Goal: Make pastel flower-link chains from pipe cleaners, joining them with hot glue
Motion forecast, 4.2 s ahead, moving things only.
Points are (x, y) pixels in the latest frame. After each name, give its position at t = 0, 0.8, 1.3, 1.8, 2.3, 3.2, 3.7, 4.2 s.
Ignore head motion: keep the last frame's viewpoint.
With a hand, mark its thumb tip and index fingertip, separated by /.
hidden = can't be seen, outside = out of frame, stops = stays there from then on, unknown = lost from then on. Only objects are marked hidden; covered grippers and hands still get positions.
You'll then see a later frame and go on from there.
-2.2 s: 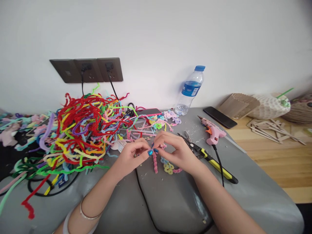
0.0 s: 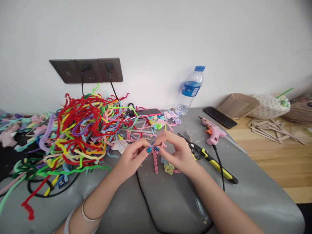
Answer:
small lavender pipe cleaner flower: (153, 148) (154, 154) stops
left hand: (151, 147)/(150, 155) (154, 156)/(152, 165) (156, 156)/(155, 166) (154, 156)/(153, 166) (150, 154)/(155, 163) (152, 149)/(150, 157) (157, 154)/(155, 151) (156, 154)/(153, 155)
right hand: (156, 145)/(154, 149) (157, 157)/(156, 157) (157, 156)/(157, 156) (156, 156)/(157, 157) (158, 154)/(158, 155) (156, 151)/(156, 154) (160, 150)/(160, 152) (159, 150)/(156, 152)

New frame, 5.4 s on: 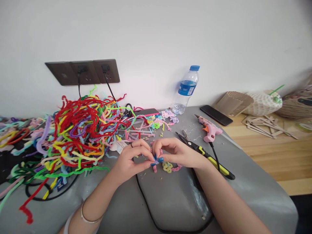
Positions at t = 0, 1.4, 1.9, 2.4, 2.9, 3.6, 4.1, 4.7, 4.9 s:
small lavender pipe cleaner flower: (156, 160) (153, 152) (153, 151) (151, 149) (151, 148) (152, 149) (151, 150) (148, 148) (149, 147)
left hand: (156, 161)/(155, 162) (151, 153)/(150, 154) (152, 152)/(150, 154) (150, 148)/(150, 152) (148, 146)/(149, 150) (150, 149)/(149, 149) (150, 149)/(149, 151) (144, 148)/(144, 150) (145, 147)/(145, 148)
right hand: (157, 159)/(159, 160) (153, 153)/(154, 152) (154, 151)/(152, 150) (153, 148)/(151, 148) (154, 146)/(152, 146) (154, 146)/(154, 149) (153, 147)/(154, 151) (151, 147)/(152, 150) (152, 144)/(153, 147)

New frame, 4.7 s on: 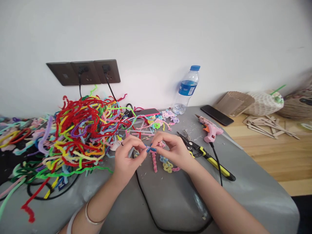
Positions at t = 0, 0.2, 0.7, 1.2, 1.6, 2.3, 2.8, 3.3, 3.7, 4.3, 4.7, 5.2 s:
right hand: (152, 147)/(153, 150) (153, 144)/(154, 147) (152, 144)/(153, 147) (152, 144)/(152, 148) (151, 146)/(152, 149) (151, 146)/(153, 149) (149, 147)/(153, 151) (153, 140)/(153, 143) (154, 142)/(153, 143) (153, 146)/(155, 149) (153, 150)/(153, 151) (153, 150)/(151, 151)

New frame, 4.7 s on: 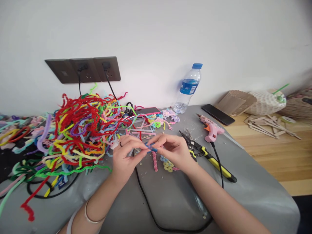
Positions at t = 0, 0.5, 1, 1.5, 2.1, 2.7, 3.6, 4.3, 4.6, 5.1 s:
right hand: (154, 150)/(154, 150) (154, 149)/(152, 150) (154, 148)/(150, 147) (153, 144)/(151, 144) (152, 145)/(151, 143) (155, 142)/(152, 143) (154, 151)/(154, 148) (154, 150)/(154, 148) (154, 150)/(156, 149) (154, 150)/(156, 151)

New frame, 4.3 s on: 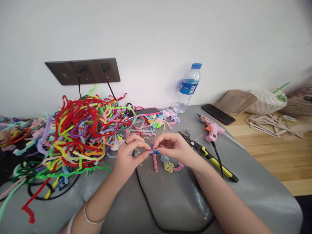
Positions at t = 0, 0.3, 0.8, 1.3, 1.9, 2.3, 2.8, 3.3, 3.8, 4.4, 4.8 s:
small lavender pipe cleaner flower: (153, 150) (154, 150) (153, 150) (152, 150) (153, 149) (153, 149) (153, 149) (153, 152) (154, 157) stops
left hand: (152, 149)/(150, 150) (152, 149)/(151, 150) (152, 149)/(150, 153) (150, 149)/(150, 152) (150, 149)/(151, 149) (148, 150)/(149, 151) (147, 145)/(148, 148) (149, 153)/(151, 155) (151, 157)/(150, 160) stops
right hand: (153, 150)/(154, 149) (154, 151)/(156, 150) (154, 151)/(156, 152) (153, 148)/(155, 150) (153, 147)/(156, 149) (153, 145)/(155, 150) (154, 147)/(156, 149) (154, 152)/(158, 155) (160, 135)/(164, 143) (178, 121)/(175, 133) (219, 135)/(223, 148)

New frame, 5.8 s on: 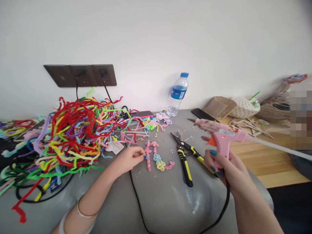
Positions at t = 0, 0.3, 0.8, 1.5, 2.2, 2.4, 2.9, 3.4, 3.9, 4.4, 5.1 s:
small lavender pipe cleaner flower: (147, 157) (144, 156) (144, 156) (144, 156) (144, 156) (144, 156) (144, 155) (143, 152) (143, 152) (143, 152) (145, 154)
pink hot glue gun: (194, 144) (184, 160) (170, 161) (168, 162) (169, 162) (169, 162) (172, 162) (168, 162) (167, 162) (168, 161) (201, 148)
left hand: (146, 157)/(144, 159) (144, 157)/(140, 158) (142, 157)/(139, 158) (142, 158)/(140, 159) (142, 158)/(140, 159) (142, 158)/(140, 158) (143, 157)/(140, 157) (141, 153)/(138, 154) (141, 154)/(138, 155) (141, 154)/(139, 155) (142, 154)/(142, 156)

